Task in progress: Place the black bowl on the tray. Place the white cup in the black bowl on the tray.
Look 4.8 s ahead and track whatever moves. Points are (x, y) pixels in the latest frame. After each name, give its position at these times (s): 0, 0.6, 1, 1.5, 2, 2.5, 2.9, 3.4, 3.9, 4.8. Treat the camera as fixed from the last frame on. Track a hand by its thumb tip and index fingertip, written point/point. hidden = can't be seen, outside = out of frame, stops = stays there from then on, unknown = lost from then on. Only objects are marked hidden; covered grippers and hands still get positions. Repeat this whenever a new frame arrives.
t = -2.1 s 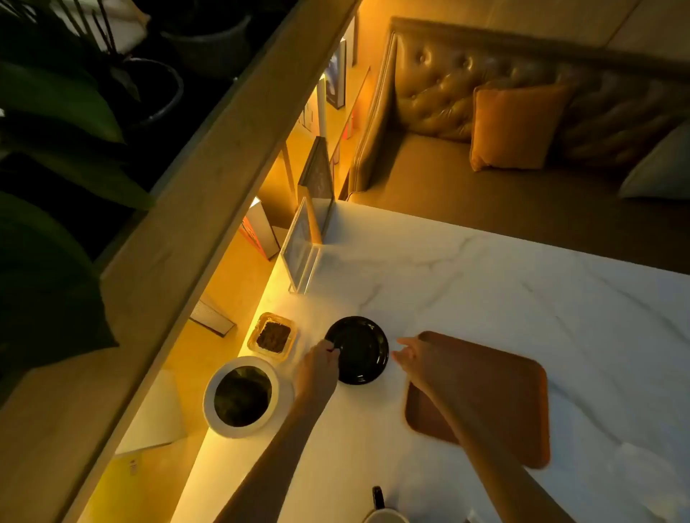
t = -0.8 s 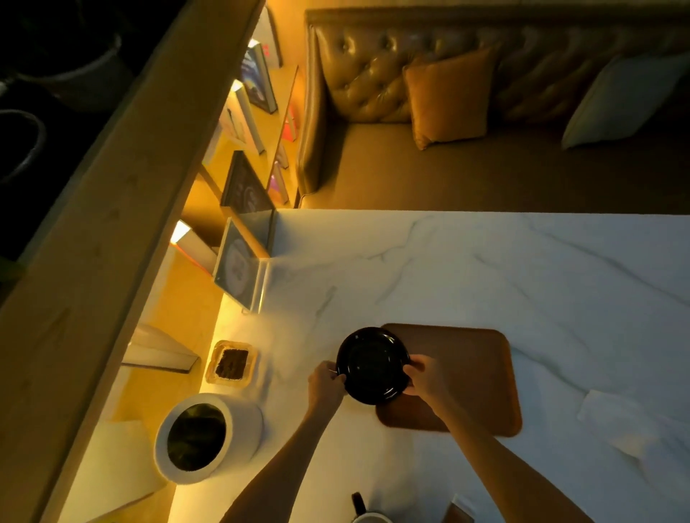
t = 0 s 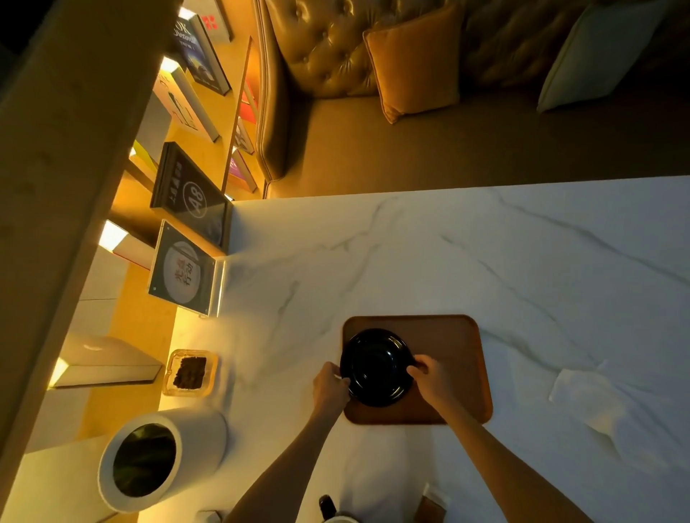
black shallow bowl: (377, 367) (378, 368) (377, 351) stops
white cup with black handle: (340, 520) (340, 520) (340, 520) (340, 520) (340, 520) (340, 520) outside outside (355, 428) (379, 367)
left hand: (343, 379)/(341, 374) (344, 380)/(342, 378) (336, 385)/(322, 384) (298, 475)/(293, 476) outside outside outside outside (334, 462)/(331, 422) (362, 378)/(362, 353)
right hand: (410, 369)/(410, 364) (411, 367)/(409, 363) (413, 378)/(416, 372) (420, 466)/(418, 461) outside outside/(373, 518) outside/(358, 516) outside/(354, 517) (370, 457)/(365, 423) (395, 380)/(393, 358)

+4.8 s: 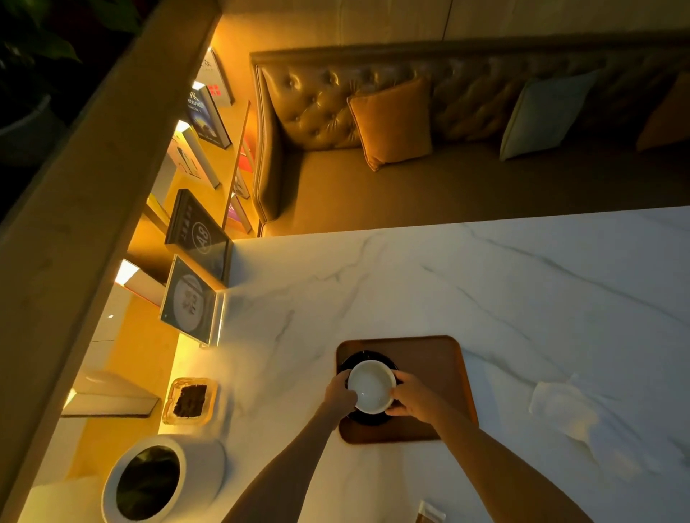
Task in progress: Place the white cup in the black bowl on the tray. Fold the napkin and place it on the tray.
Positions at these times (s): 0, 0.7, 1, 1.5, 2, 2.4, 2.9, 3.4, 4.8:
white napkin: (591, 425) (591, 425) (591, 425) (591, 425) (591, 425) (591, 425) (591, 425) (591, 425) (631, 405)
left hand: (356, 396)/(355, 373) (380, 416)/(353, 361) (382, 415)/(352, 358) (368, 418)/(349, 358) (342, 441)/(323, 384) (342, 497)/(327, 434) (373, 499)/(362, 435) (472, 492)/(455, 435) (595, 384)/(594, 373)
right hand: (386, 395)/(383, 375) (368, 417)/(376, 354) (363, 415)/(376, 355) (368, 416)/(376, 354) (403, 442)/(412, 388) (427, 509)/(442, 449) (463, 518)/(479, 460) (573, 502)/(580, 453) outside

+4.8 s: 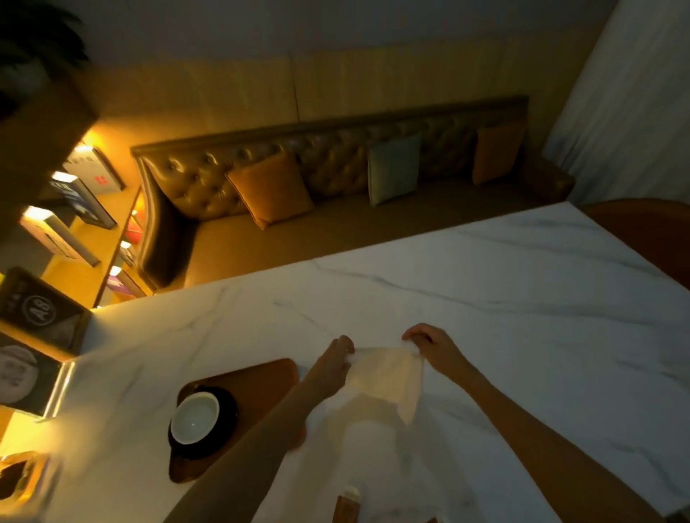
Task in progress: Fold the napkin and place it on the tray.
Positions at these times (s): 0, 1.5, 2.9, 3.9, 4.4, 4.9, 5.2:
white napkin: (386, 377) (366, 234) (345, 214) (337, 273) (339, 269) (337, 211) (348, 212)
left hand: (346, 365)/(349, 356) (360, 170)/(371, 157) (292, 135)/(315, 144) (313, 267)/(296, 218) (307, 254)/(297, 215) (261, 172)/(273, 158) (267, 159)/(278, 132)
right hand: (419, 340)/(404, 343) (373, 173)/(367, 154) (403, 135)/(403, 109) (380, 260)/(384, 203) (382, 252)/(391, 191) (404, 157)/(400, 143) (401, 156)/(396, 137)

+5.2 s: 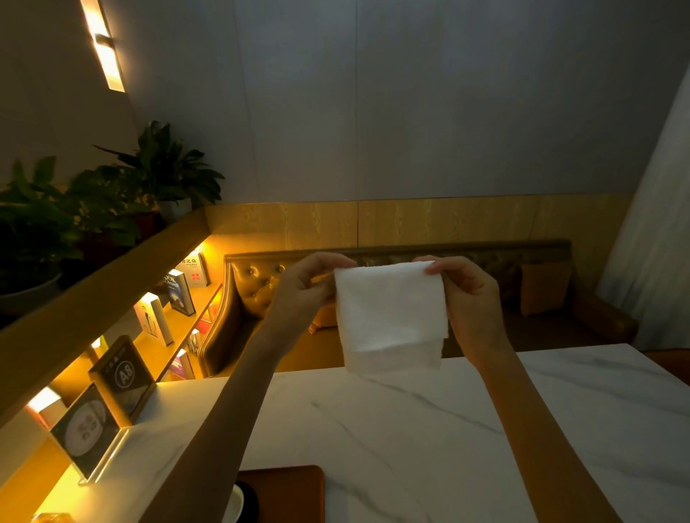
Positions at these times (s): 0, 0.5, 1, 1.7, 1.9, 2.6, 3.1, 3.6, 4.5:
white napkin: (391, 315) (377, 313) (377, 337) (385, 344) (386, 343) (394, 340) (391, 340) (369, 351) (252, 363)
left hand: (343, 275)/(353, 261) (322, 265)/(345, 276) (358, 316)/(357, 299) (374, 347)/(366, 325) (372, 357)/(366, 330) (345, 333)/(363, 341) (344, 324)/(356, 327) (344, 341)/(336, 314) (207, 349)/(208, 341)
right hand: (429, 281)/(426, 269) (423, 288)/(415, 272) (416, 317)/(398, 316) (412, 340)/(400, 337) (412, 345)/(406, 324) (428, 336)/(422, 327) (424, 341)/(417, 329) (401, 347)/(394, 327) (275, 341)/(286, 335)

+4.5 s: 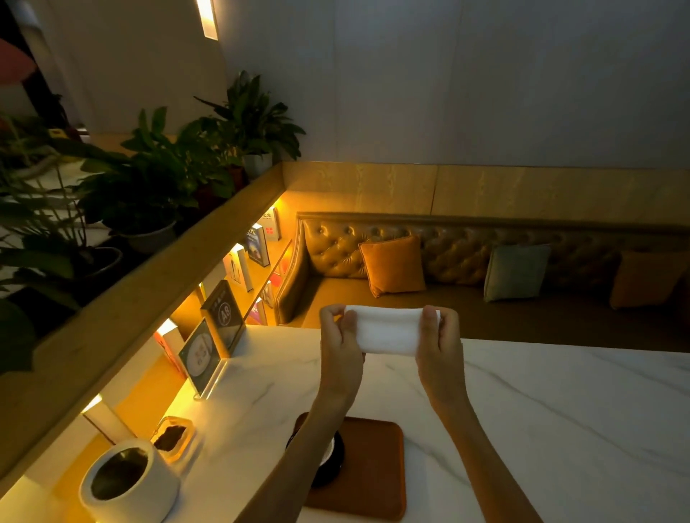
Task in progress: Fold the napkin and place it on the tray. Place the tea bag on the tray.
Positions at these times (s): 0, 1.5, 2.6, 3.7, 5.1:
white napkin: (388, 330) (376, 484) (373, 489) stops
left hand: (351, 312)/(347, 304) (351, 478)/(348, 479) outside/(365, 501) outside outside
right hand: (423, 314)/(426, 308) (392, 484)/(402, 479) (373, 516)/(386, 495) outside outside

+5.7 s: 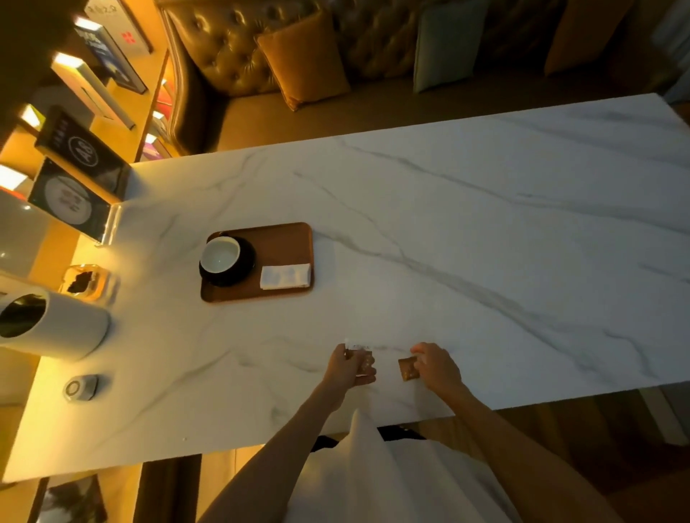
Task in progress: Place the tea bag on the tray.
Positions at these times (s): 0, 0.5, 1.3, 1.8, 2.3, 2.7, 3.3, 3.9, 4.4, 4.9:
brown tea bag packet: (357, 358) (319, 363) (239, 325) (178, 316) (154, 295) (136, 281) (146, 282) (185, 288) (238, 262) (286, 239)
brown tea bag packet: (410, 368) (402, 369) (253, 311) hidden hidden hidden hidden hidden hidden hidden
left hand: (365, 353)/(365, 356) (328, 367)/(327, 358) (243, 326)/(251, 322) (184, 309)/(181, 306) (169, 297)/(171, 290) (157, 291)/(150, 278) (162, 288)/(168, 277) (187, 289)/(194, 283) (234, 251)/(235, 255) (276, 235)/(275, 238)
right hand: (420, 361)/(413, 354) (393, 360)/(406, 366) (239, 321)/(238, 301) (176, 357)/(192, 347) (141, 301)/(153, 287) (126, 302)/(137, 271) (145, 290)/(138, 282) (186, 293)/(195, 287) (246, 260)/(247, 255) (295, 232)/(297, 229)

